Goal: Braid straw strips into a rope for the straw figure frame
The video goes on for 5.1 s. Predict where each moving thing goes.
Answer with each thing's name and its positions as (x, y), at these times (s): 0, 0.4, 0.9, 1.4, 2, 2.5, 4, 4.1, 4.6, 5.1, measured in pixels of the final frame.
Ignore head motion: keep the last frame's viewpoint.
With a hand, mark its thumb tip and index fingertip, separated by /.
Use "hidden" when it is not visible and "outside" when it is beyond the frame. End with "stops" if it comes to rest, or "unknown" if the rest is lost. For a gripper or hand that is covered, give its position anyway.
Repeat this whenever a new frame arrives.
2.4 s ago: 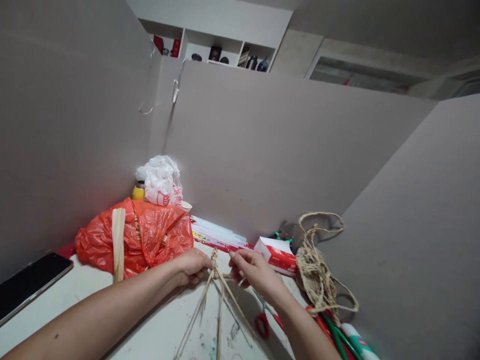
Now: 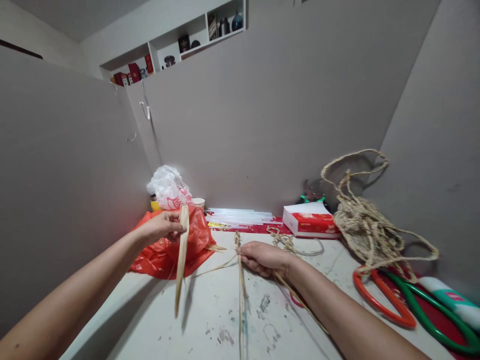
wide dried straw husk: (182, 255) (164, 240) (189, 248) (216, 273) (224, 284) (231, 287) hidden (109, 189) (171, 249) (171, 249)
left hand: (187, 231)/(185, 228) (181, 217)/(171, 220) (196, 226)/(195, 212) (229, 247)/(226, 245) (239, 254)/(231, 252) (240, 257)/(236, 256) unknown

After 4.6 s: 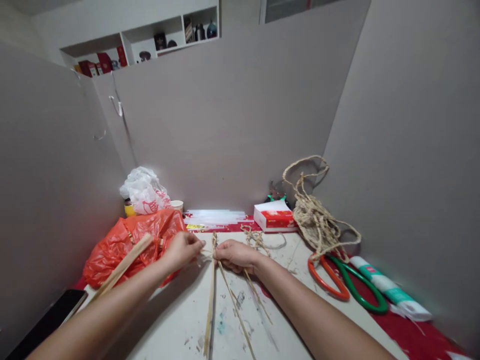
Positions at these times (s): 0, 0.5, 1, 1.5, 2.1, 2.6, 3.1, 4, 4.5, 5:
left hand: (205, 243)/(198, 253) (209, 241)/(205, 242) (215, 254)/(213, 258) (215, 259)/(213, 261) (211, 257)/(212, 260) (211, 258)/(209, 259) (208, 259)/(209, 263) (209, 262)/(210, 262) (205, 251)/(206, 254) (214, 262)/(212, 268)

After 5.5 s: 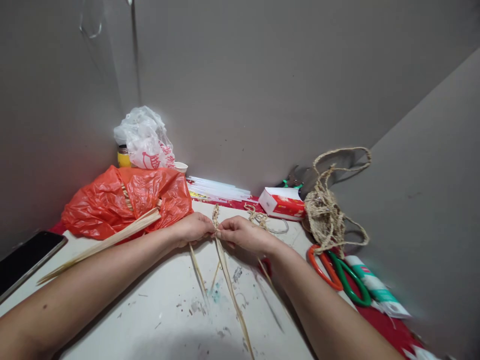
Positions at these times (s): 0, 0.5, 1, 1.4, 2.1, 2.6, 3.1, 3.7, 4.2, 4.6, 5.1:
right hand: (217, 234)/(228, 243) (214, 238)/(215, 247) (217, 226)/(224, 245) (210, 220)/(217, 234) (213, 229)/(215, 234) (209, 232)/(217, 234) (211, 233)/(213, 237) (218, 237)/(217, 244) (212, 243)/(207, 252) (211, 245)/(215, 262) (215, 231)/(216, 244)

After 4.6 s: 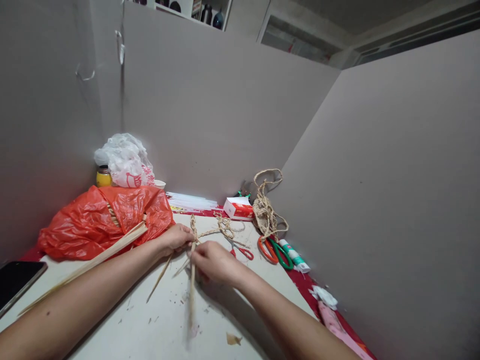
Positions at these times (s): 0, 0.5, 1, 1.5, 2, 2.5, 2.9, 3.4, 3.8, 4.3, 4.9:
left hand: (200, 239)/(192, 242) (198, 240)/(193, 242) (194, 239)/(189, 247) (208, 268)/(202, 275) (200, 238)/(200, 244) (197, 241)/(193, 245) (195, 243)/(193, 245) (199, 239)/(192, 240) (200, 237)/(193, 238) (198, 242)/(197, 248) (199, 237)/(198, 241)
right hand: (195, 247)/(199, 260) (196, 237)/(198, 247) (197, 240)/(198, 245) (197, 239)/(198, 242) (199, 238)/(202, 243) (198, 243)/(200, 252) (199, 244)/(201, 253) (192, 256)/(197, 265) (198, 234)/(198, 242) (197, 240)/(200, 245) (199, 243)/(202, 243)

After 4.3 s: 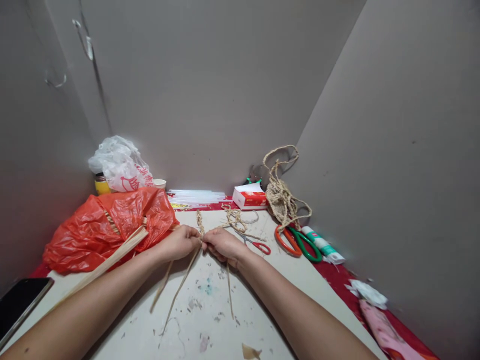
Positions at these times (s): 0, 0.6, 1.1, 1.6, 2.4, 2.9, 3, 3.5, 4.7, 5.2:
left hand: (203, 243)/(203, 248) (203, 237)/(203, 241) (203, 241)/(200, 247) (204, 242)/(200, 248) (204, 240)/(194, 242) (201, 244)/(201, 250) (198, 246)/(201, 252) (211, 252)/(213, 254) (202, 246)/(197, 250) (205, 244)/(194, 247)
right hand: (203, 240)/(205, 246) (204, 244)/(207, 244) (205, 246)/(207, 251) (210, 246)/(213, 252) (205, 228)/(211, 241) (205, 242)/(209, 250) (205, 243)/(207, 250) (203, 246)/(211, 248) (209, 254)/(212, 263) (203, 241)/(213, 255)

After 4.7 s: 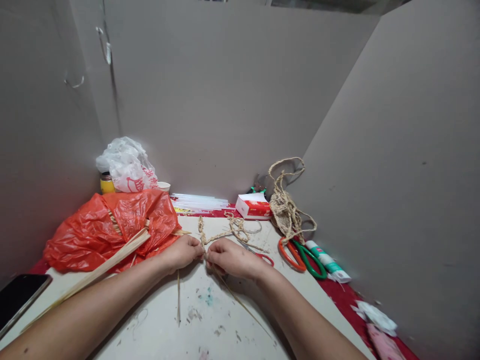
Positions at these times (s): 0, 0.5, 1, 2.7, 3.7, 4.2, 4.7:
right hand: (211, 261)/(213, 271) (206, 247)/(215, 263) (204, 247)/(210, 260) (207, 253)/(207, 260) (203, 270)/(208, 280) (204, 244)/(207, 257) (207, 257)/(207, 265)

